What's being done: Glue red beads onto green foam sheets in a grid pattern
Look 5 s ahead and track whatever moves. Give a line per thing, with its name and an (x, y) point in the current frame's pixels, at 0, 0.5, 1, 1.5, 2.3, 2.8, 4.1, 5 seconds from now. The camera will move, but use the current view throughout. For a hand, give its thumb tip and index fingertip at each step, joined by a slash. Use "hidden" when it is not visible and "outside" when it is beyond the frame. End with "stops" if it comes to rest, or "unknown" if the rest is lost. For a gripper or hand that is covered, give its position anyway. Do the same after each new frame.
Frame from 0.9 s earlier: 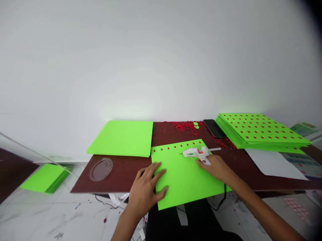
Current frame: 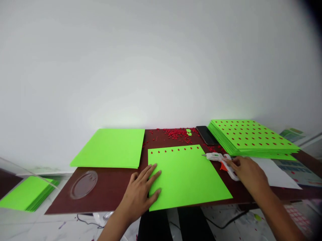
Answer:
left hand: (158, 188)/(162, 172) (187, 184)/(182, 182) (186, 185)/(184, 182) (186, 189)/(185, 183) stops
right hand: (221, 157)/(228, 163) (176, 139)/(172, 138) (171, 146)/(169, 147) (168, 152)/(166, 153) (169, 156)/(168, 157) (170, 158)/(167, 158) (176, 158)/(173, 158) (176, 158)/(176, 159)

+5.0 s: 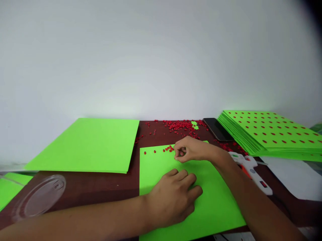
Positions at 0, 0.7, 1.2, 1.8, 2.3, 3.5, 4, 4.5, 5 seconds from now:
small red bead: hidden hidden hidden hidden (168, 154) (166, 160) stops
right hand: (179, 159)/(179, 160) (172, 152)/(169, 151) (165, 153)/(166, 155) (165, 151)/(165, 153) (171, 154)/(169, 155) (167, 161)/(167, 161) (169, 161)/(176, 163) (166, 150)/(166, 152) (169, 153)/(169, 157)

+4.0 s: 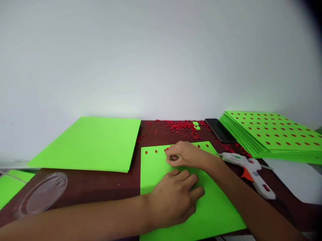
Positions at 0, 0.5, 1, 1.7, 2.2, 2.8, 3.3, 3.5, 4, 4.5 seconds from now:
small red bead: hidden hidden hidden (169, 154) (170, 154) (160, 160) (158, 163) stops
left hand: (195, 204)/(195, 196) (195, 204)/(195, 197) (195, 204)/(195, 196) (195, 204)/(195, 196) (196, 206)/(195, 196) (198, 212)/(197, 205) stops
right hand: (171, 161)/(178, 163) (168, 150)/(167, 152) (170, 153)/(170, 157) (171, 155)/(169, 154) (173, 156)/(170, 155) (161, 162)/(160, 161) (160, 162)/(158, 163) (161, 164)/(159, 166) (164, 153)/(163, 156) (172, 149)/(170, 150)

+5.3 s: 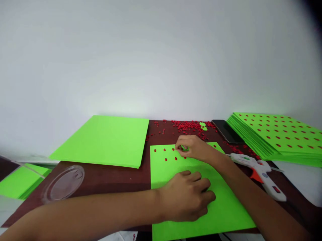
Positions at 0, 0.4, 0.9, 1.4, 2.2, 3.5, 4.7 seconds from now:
white hot glue gun: (259, 168) (259, 168) (259, 168) (259, 168) (259, 168) (260, 174) (226, 159)
small red bead: (176, 149) (178, 152) (177, 152) (158, 158) stops
left hand: (206, 207)/(204, 200) (207, 207)/(203, 200) (206, 208)/(203, 200) (213, 216)/(205, 211) (212, 214)/(205, 210) (204, 203)/(205, 196) (206, 204)/(206, 196)
right hand: (179, 148)/(176, 151) (179, 153)/(177, 153) (179, 153)/(178, 152) (159, 158)/(159, 158) (161, 160)/(157, 162) (259, 182)/(265, 178) (224, 170)/(235, 183)

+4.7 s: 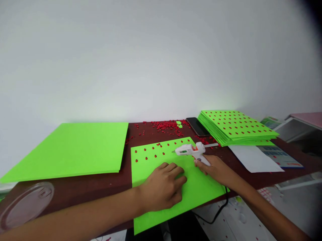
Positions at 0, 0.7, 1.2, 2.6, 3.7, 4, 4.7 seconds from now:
white hot glue gun: (194, 151) (202, 150) (202, 149) (209, 149) (216, 148) (216, 148) (219, 149)
right hand: (194, 161)/(203, 170) (201, 159)/(210, 169) (202, 159)/(210, 168) (208, 157)/(214, 166) (214, 156)/(222, 166) stops

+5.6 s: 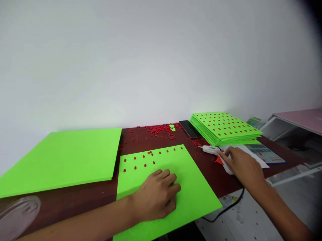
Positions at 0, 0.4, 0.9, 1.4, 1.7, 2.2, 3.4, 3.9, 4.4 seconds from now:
small red bead: hidden hidden hidden hidden (152, 154) (154, 153) (189, 171) (190, 171) (191, 158)
right hand: (218, 153)/(224, 157) (155, 153)/(151, 152) (152, 151)/(151, 153) (156, 150)/(153, 151) (156, 154)/(154, 155) (156, 153)/(155, 154) (190, 173)/(187, 173) (192, 173)/(188, 172) (192, 158)/(190, 159)

